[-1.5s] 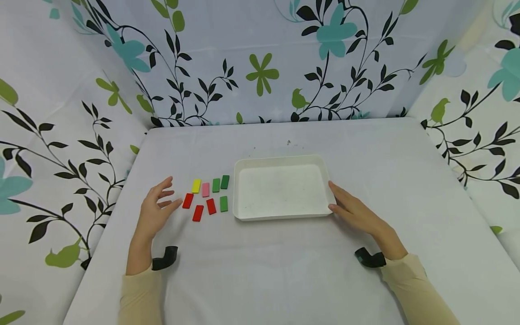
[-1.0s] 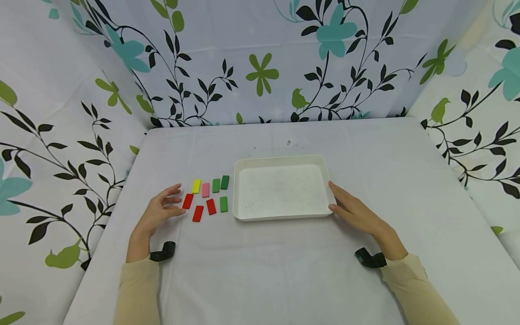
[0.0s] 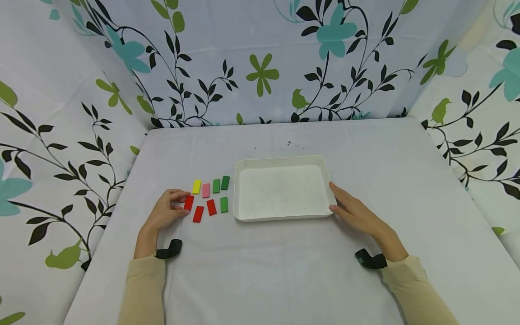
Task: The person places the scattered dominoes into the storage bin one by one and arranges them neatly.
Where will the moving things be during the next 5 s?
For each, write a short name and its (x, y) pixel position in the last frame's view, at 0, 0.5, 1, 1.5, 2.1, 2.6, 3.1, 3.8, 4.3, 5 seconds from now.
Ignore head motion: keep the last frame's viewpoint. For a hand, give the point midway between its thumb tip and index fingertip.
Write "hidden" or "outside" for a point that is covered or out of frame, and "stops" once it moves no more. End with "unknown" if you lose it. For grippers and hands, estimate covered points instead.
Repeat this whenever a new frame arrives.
red domino: (189, 202) (187, 199) (205, 175) (259, 157) (300, 157) (315, 164) (317, 171) stops
left hand: (185, 201) (184, 198) (202, 174) (254, 158) (296, 157) (311, 164) (312, 171) (314, 173) (307, 159) (202, 171)

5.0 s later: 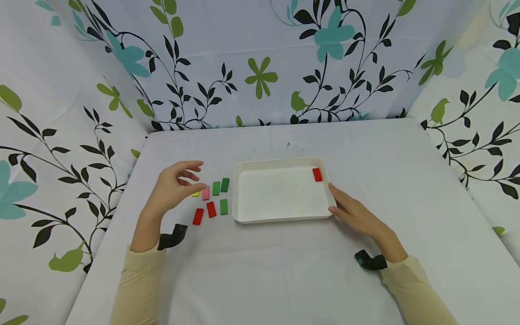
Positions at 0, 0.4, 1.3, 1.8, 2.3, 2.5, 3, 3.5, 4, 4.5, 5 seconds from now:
red domino: (198, 217) (198, 217) (198, 217) (198, 217) (198, 217) (197, 214) (194, 204) (220, 161) (274, 140) (300, 154) (307, 167)
left hand: (202, 174) (189, 200) (193, 215) (194, 216) (195, 216) (193, 214) (191, 203) (216, 160) (269, 141) (295, 154) (303, 167)

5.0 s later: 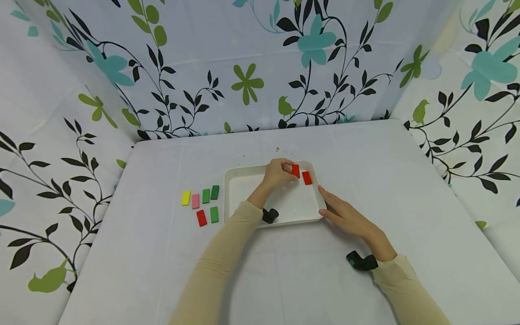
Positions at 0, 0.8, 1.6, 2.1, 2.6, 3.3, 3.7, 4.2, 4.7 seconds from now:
left hand: (292, 171) (295, 178) (295, 179) (295, 176) (272, 157) (181, 167) (172, 185) (179, 196) (180, 198)

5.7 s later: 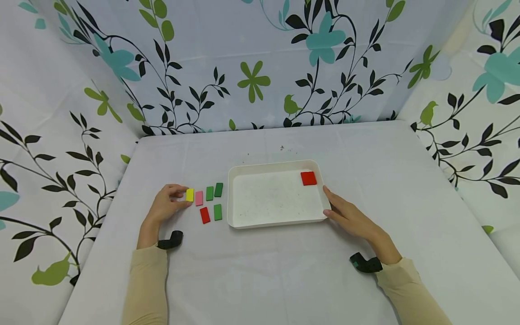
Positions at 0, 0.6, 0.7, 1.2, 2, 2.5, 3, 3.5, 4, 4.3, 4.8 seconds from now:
yellow domino: (190, 195) (181, 184) (180, 179) (212, 148) (286, 153) (298, 170) (299, 175) stops
left hand: (185, 196) (176, 184) (176, 179) (209, 148) (282, 154) (292, 171) (293, 176) stops

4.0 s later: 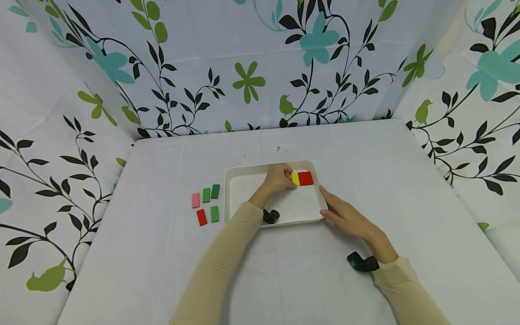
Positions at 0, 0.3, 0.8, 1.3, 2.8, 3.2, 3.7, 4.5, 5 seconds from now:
left hand: (290, 179) (290, 180) (290, 179) (291, 176) (180, 173) (184, 190) (188, 199) stops

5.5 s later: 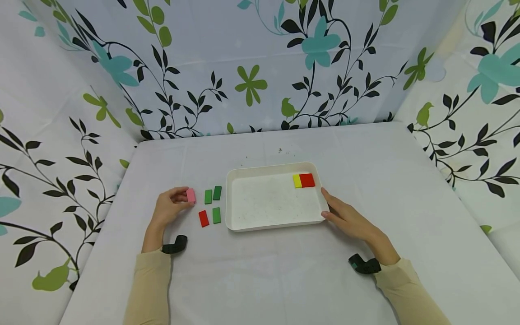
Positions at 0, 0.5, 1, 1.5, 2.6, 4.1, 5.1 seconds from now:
pink domino: (191, 195) (192, 174) (236, 146) (276, 154) (291, 179) stops
left hand: (188, 196) (188, 173) (231, 146) (272, 154) (286, 179) (286, 182) (256, 161)

